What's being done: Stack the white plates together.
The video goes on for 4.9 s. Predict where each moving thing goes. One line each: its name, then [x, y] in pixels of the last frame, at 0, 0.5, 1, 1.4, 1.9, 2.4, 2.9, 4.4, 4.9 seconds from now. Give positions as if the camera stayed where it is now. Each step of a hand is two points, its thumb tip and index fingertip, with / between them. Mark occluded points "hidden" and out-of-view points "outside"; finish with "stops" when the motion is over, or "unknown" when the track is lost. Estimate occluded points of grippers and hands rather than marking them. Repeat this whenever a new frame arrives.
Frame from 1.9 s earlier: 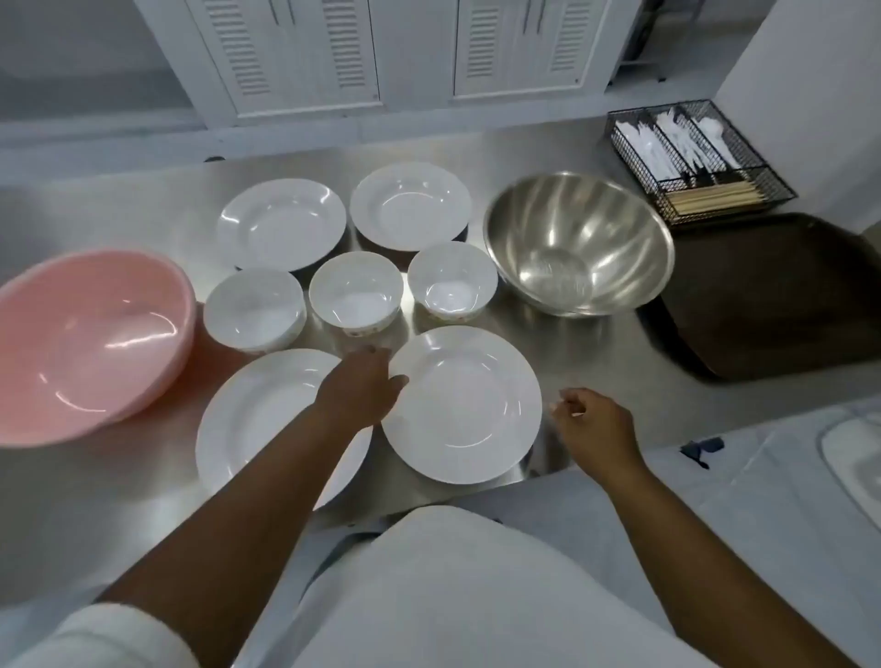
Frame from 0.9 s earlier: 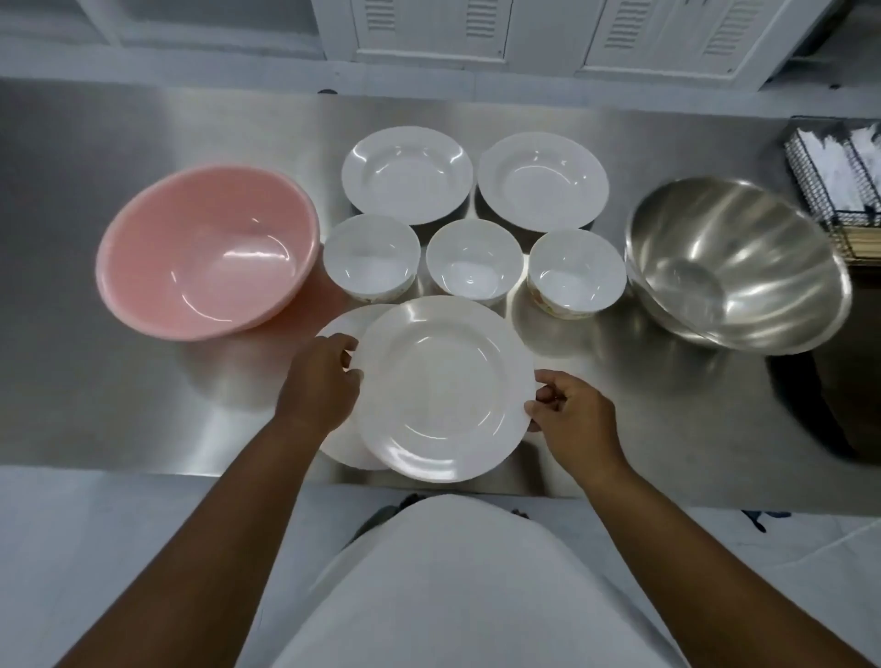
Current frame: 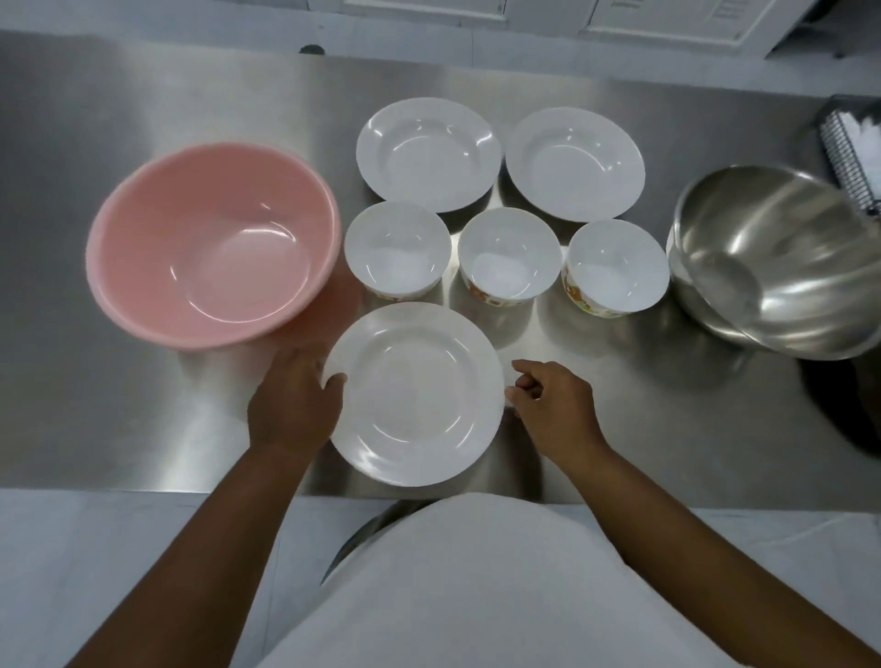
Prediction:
white deep plate: [575, 164] [575, 164] [575, 164] [586, 137] [503, 201] [414, 386] [417, 393] [414, 405] [414, 405]
white deep plate: [428, 154] [428, 154] [428, 154] [428, 154] [428, 154] [428, 154] [428, 154] [452, 112] [437, 241]
left hand: [340, 372]/[327, 352] [515, 184]/[492, 168] [528, 177]/[509, 172] [525, 162]/[514, 145] [426, 248]/[405, 191] [338, 440]/[308, 390] [349, 440]/[328, 400] [370, 138]/[374, 128] [342, 279]/[329, 243]
right hand: [511, 388]/[515, 363] [643, 185]/[646, 173] [636, 157]/[643, 152] [674, 129]/[665, 124] [604, 203]/[600, 166] [504, 370]/[497, 352] [500, 375]/[495, 354] [534, 137]/[523, 117] [535, 252]/[530, 210]

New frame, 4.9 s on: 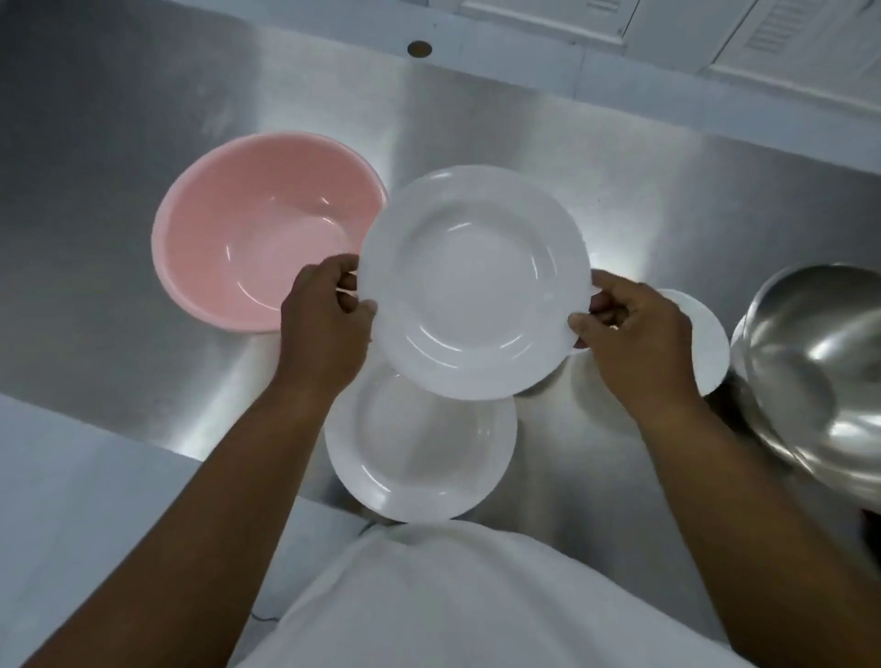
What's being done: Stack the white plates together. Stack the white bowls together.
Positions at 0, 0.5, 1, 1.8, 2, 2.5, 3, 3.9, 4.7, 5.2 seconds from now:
white deep plate: [474, 282] [421, 430] [421, 425] [431, 439] stops
small white bowl: [699, 342] [699, 342] [699, 342] [699, 342] [678, 343] [693, 374] [639, 298] [581, 306] stops
small white bowl: [440, 268] [440, 268] [440, 268] [440, 268] [440, 268] [440, 268] [440, 268] [440, 268] [464, 225] [572, 267]
left hand: [368, 302]/[364, 263] [329, 460]/[328, 424] [337, 453]/[324, 415] [645, 310]/[637, 279] [667, 296]/[654, 282] [650, 302]/[657, 307] [550, 252]/[552, 242] [465, 277]/[455, 259] [432, 274]/[426, 278] [513, 275]/[515, 256]
right hand: [573, 318]/[580, 272] [508, 447]/[508, 431] [508, 441]/[509, 424] [695, 404]/[696, 401] [702, 395]/[707, 386] [707, 432]/[722, 407] [686, 322]/[682, 299] [612, 261]/[608, 248] [532, 209]/[516, 212] [640, 285]/[628, 282]

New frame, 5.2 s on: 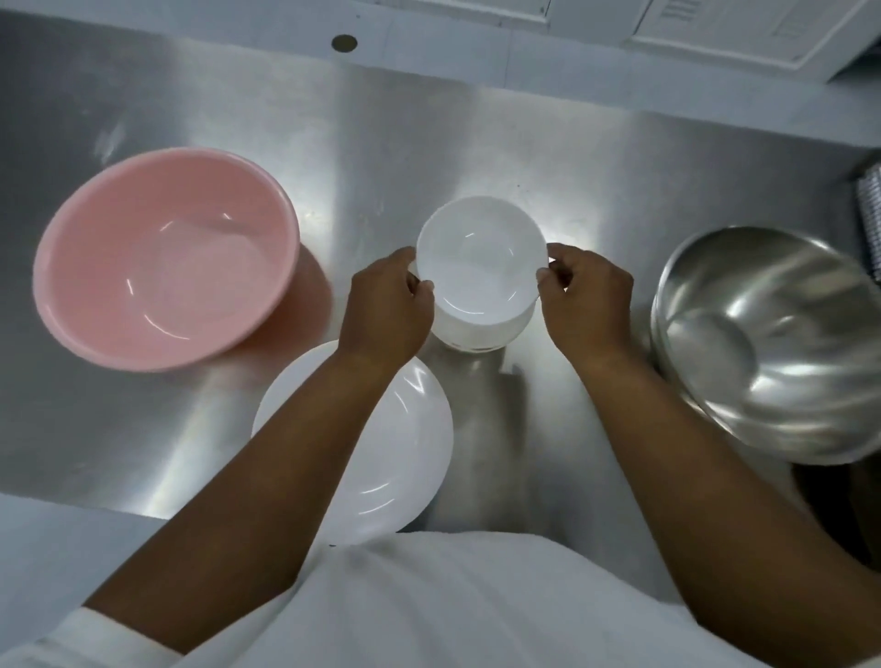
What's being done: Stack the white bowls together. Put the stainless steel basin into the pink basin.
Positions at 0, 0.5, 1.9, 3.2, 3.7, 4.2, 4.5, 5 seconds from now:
small white bowl: [482, 260] [479, 288] [473, 292] stops
stainless steel basin: [774, 344] [774, 344] [791, 337] [121, 233] [144, 245] [155, 226] [213, 189] [311, 201]
pink plastic basin: [167, 259] [167, 259] [167, 259] [167, 259] [167, 259] [299, 331] [336, 314] [358, 319]
left hand: [422, 276]/[424, 256] [425, 301]/[422, 298] [659, 321]/[658, 288] [67, 339]/[46, 327] [84, 332]/[62, 320] [78, 327]/[82, 306] [108, 280]/[112, 254] [184, 269]/[198, 248]
right hand: [549, 271]/[540, 269] [537, 296]/[538, 291] [861, 434]/[845, 441] [265, 209]/[285, 229] [267, 230]/[288, 229] [305, 239]/[294, 249] [386, 227]/[367, 242] [464, 260]/[450, 283]

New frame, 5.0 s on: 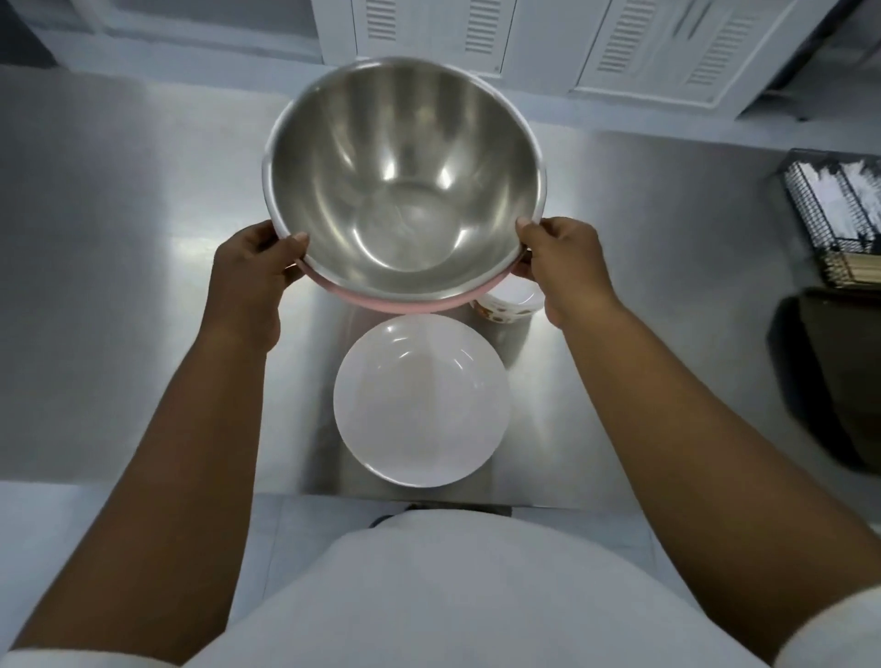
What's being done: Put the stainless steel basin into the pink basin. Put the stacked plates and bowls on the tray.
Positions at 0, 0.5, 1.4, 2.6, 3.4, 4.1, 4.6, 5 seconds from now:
white deep plate: [421, 399] [421, 399] [421, 399] [771, 403] outside stops
small white bowl: [509, 293] [509, 293] [509, 293] [509, 293] [509, 293] [509, 293] [509, 293] [515, 264]
stainless steel basin: [405, 180] [312, 231] [305, 246] stops
pink plastic basin: [405, 306] [322, 330] [334, 321] stops
left hand: [302, 240]/[311, 224] [227, 289]/[232, 280] [321, 396]/[315, 394] [701, 378]/[720, 368] outside [866, 318]/[836, 306] [535, 320]/[512, 332] [499, 282]/[504, 288]
right hand: [522, 222]/[511, 242] [413, 248]/[417, 272] [485, 361]/[497, 347] [870, 449]/[856, 443] outside outside [635, 319]/[630, 305] [560, 273]/[549, 289]

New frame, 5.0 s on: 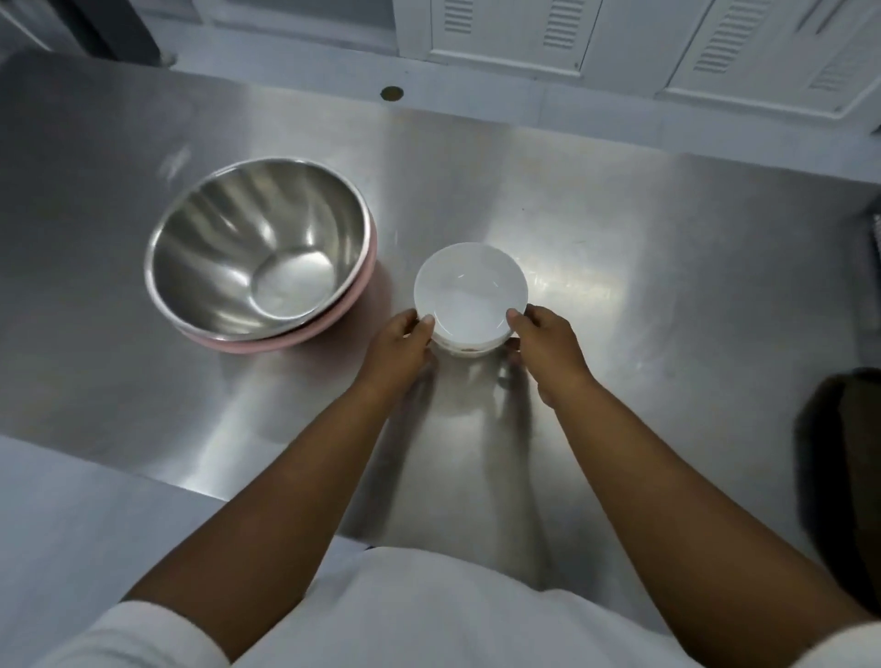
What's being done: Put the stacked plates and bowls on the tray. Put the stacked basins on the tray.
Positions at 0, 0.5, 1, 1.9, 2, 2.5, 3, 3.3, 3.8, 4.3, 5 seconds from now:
small white bowl: [471, 295] [715, 395] outside stops
stainless steel basin: [259, 248] [259, 248] [259, 248] [259, 248] [259, 248] [259, 248] [288, 251] [352, 274] [596, 288] [828, 273] [832, 268]
pink plastic basin: [296, 336] [296, 336] [296, 336] [296, 336] [296, 336] [296, 336] [320, 348] [371, 380] [565, 397] [751, 368] [757, 356]
left hand: [434, 315]/[444, 321] [653, 406]/[674, 391] outside [738, 435]/[701, 405] [637, 422]/[609, 396] [223, 362]/[226, 368] [199, 330]/[209, 323] [260, 347]/[264, 332] [532, 341]/[535, 322] [783, 308]/[783, 299] [801, 295]/[792, 294]
right hand: [510, 313]/[501, 328] [778, 440]/[761, 432] outside outside [760, 454]/[772, 423] [383, 307]/[410, 294] [352, 282]/[354, 273] [429, 318]/[426, 311] [713, 358]/[711, 347] outside outside

